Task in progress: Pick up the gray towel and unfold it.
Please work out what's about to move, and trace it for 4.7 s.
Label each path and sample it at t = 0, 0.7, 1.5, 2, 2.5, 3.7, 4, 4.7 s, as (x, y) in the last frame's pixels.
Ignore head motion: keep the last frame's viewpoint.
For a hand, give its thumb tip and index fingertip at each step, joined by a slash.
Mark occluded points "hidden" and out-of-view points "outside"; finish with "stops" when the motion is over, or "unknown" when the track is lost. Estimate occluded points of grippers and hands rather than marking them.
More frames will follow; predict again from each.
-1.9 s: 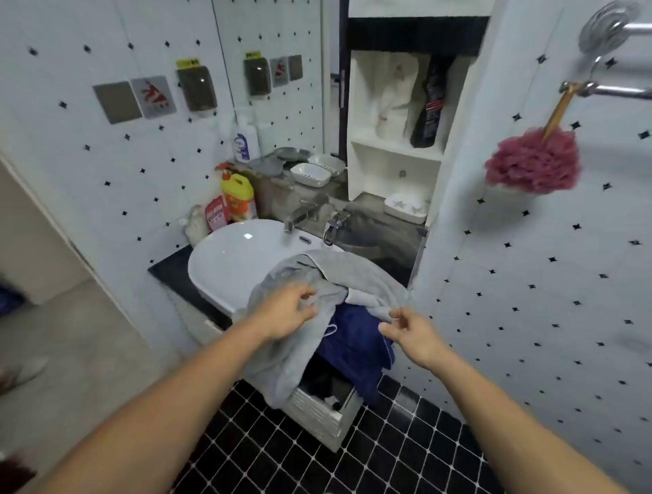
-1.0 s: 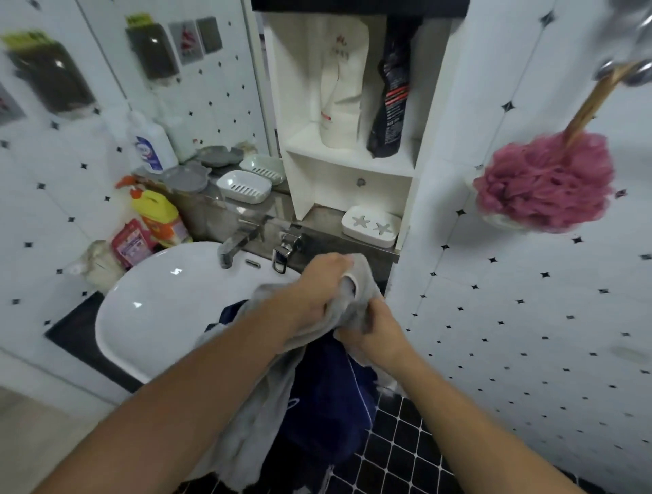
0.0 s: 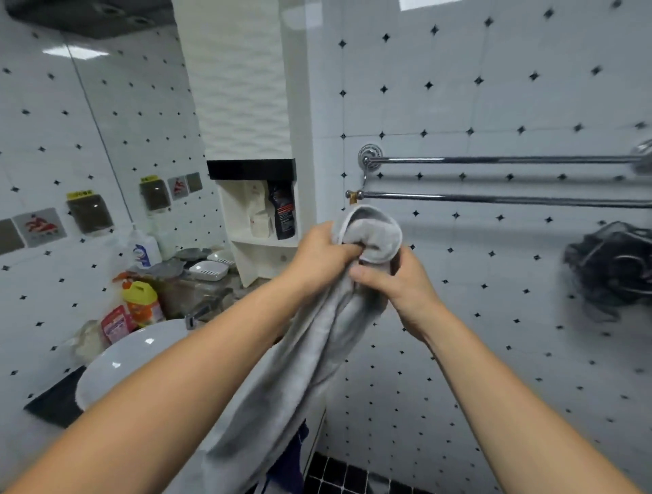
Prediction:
gray towel: (301, 356) (423, 368) (372, 372) (364, 370) (387, 351) (374, 367) (427, 344) (474, 345)
left hand: (359, 251)/(367, 241) (383, 272)/(388, 244) (381, 221)/(380, 226) (343, 210)/(338, 217) (372, 276)/(366, 272) (397, 289)/(388, 283) (338, 359)/(343, 356) (418, 378)/(410, 351)
right hand: (352, 269)/(362, 243) (441, 264)/(460, 285) (449, 364)/(459, 369) (404, 350)/(414, 327) (412, 270)/(414, 267) (413, 283)/(409, 284) (475, 228)/(469, 226) (510, 210)/(502, 209)

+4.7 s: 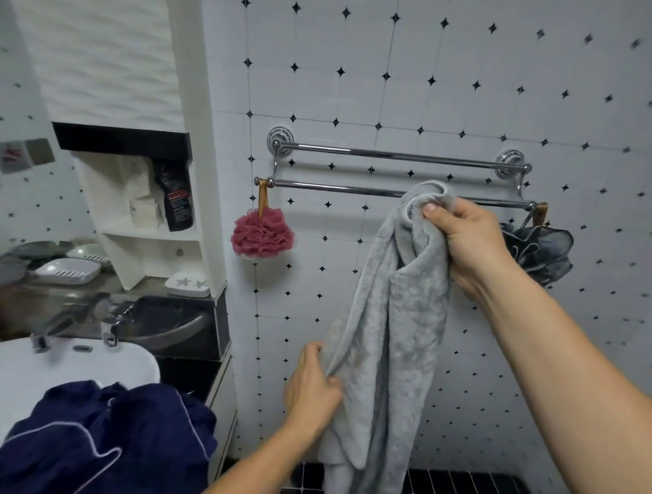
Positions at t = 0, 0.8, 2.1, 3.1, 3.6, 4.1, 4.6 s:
gray towel: (392, 341) (381, 362) (305, 440) (326, 441) (306, 444) (286, 446) (331, 404)
left hand: (336, 376)/(328, 349) (259, 302)/(270, 311) (317, 298)/(319, 304) (337, 330)/(340, 319) (328, 326)/(325, 324) (323, 325)/(315, 320) (222, 409)/(196, 420)
right hand: (423, 207)/(416, 205) (483, 253)/(486, 260) (311, 328)/(310, 317) (349, 313)/(342, 308) (346, 339)/(348, 334) (323, 310)/(322, 318) (387, 289)/(388, 286)

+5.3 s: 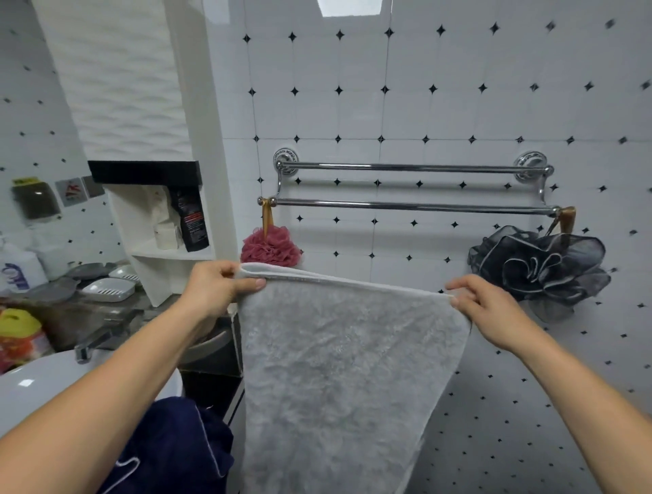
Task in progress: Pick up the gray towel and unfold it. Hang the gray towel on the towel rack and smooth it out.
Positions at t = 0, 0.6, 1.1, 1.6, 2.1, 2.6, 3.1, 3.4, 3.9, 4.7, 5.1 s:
gray towel: (341, 377) (366, 312) (378, 272) (373, 322) (367, 326) (366, 314) (366, 280) (370, 289) (370, 282) (376, 300) (371, 284)
left hand: (265, 288)/(257, 277) (292, 234)/(294, 235) (328, 197)/(327, 201) (342, 259)/(339, 259) (316, 259)/(314, 260) (315, 246)/(311, 248) (312, 206)/(315, 207) (314, 212)/(316, 209) (314, 213)/(316, 211) (313, 219)/(313, 222) (318, 212)/(323, 210)
right hand: (451, 298)/(444, 296) (441, 267)/(437, 263) (457, 230)/(455, 225) (419, 291)/(419, 295) (417, 284)/(421, 284) (437, 268)/(434, 271) (423, 226)/(424, 227) (443, 222)/(445, 224) (439, 225)/(438, 226) (437, 235)/(440, 235) (443, 222)/(442, 223)

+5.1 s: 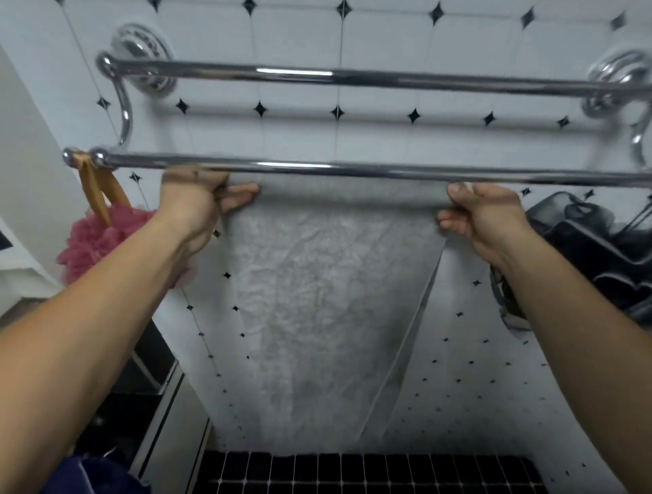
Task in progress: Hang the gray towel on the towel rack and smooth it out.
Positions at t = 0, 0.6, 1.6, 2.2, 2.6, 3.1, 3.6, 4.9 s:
gray towel: (328, 300) (347, 198) (353, 178) (355, 186) (357, 200) (355, 229) (348, 229) (355, 236)
left hand: (228, 171)/(235, 170) (228, 89)/(216, 39) (221, 66)/(195, 59) (216, 81)/(215, 78) (230, 138)/(226, 148) (253, 285)/(243, 291) (249, 356)/(244, 353) (217, 108)/(204, 115)
right hand: (447, 188)/(446, 190) (490, 98)/(513, 62) (516, 68)/(489, 112) (508, 86)/(481, 120) (478, 145)/(470, 166) (445, 249)/(437, 276) (413, 342)/(408, 370) (520, 131)/(525, 135)

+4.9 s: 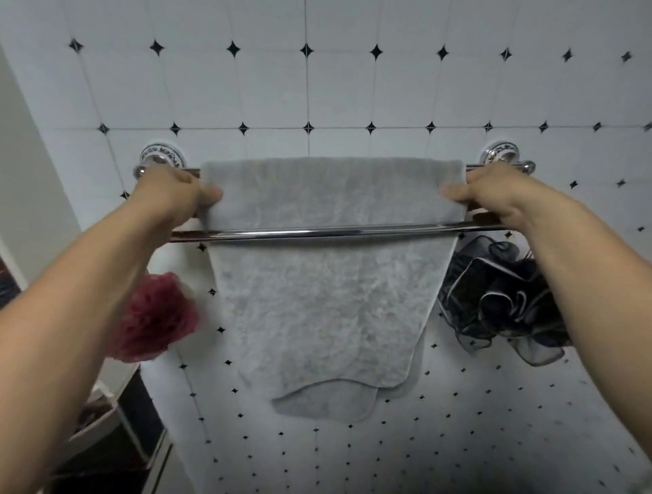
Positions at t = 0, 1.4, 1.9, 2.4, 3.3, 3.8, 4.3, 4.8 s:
gray towel: (331, 280) (334, 271) (331, 272) (331, 276) (323, 262) (322, 268) (335, 264) (337, 276)
left hand: (221, 195)/(211, 200) (243, 276)/(242, 269) (248, 267)/(231, 280) (216, 165)/(203, 141) (220, 162)/(214, 159) (192, 158)/(194, 150) (208, 177)/(198, 182) (211, 171)/(196, 159)
right hand: (437, 196)/(443, 197) (400, 308)/(413, 296) (450, 240)/(435, 229) (501, 184)/(496, 187) (463, 171)/(465, 167) (452, 160)/(458, 173) (442, 172)/(448, 176) (465, 166)/(470, 164)

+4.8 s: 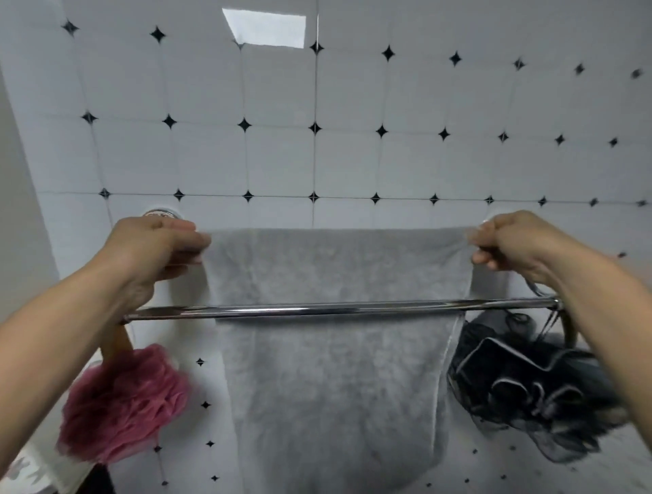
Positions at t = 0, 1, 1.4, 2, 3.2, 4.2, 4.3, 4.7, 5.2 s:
gray towel: (341, 356) (350, 380) (348, 360) (339, 370) (316, 319) (294, 327) (289, 331) (286, 327) (297, 328)
left hand: (212, 242)/(198, 229) (222, 252)/(212, 239) (209, 250)/(198, 240) (202, 266)/(190, 246) (235, 483)/(245, 488) outside outside outside outside
right hand: (472, 240)/(477, 239) (449, 252)/(459, 247) (464, 267)/(474, 258) (474, 270)/(479, 256) (406, 462)/(419, 433) outside outside (365, 481)/(362, 478) (378, 492)/(375, 488)

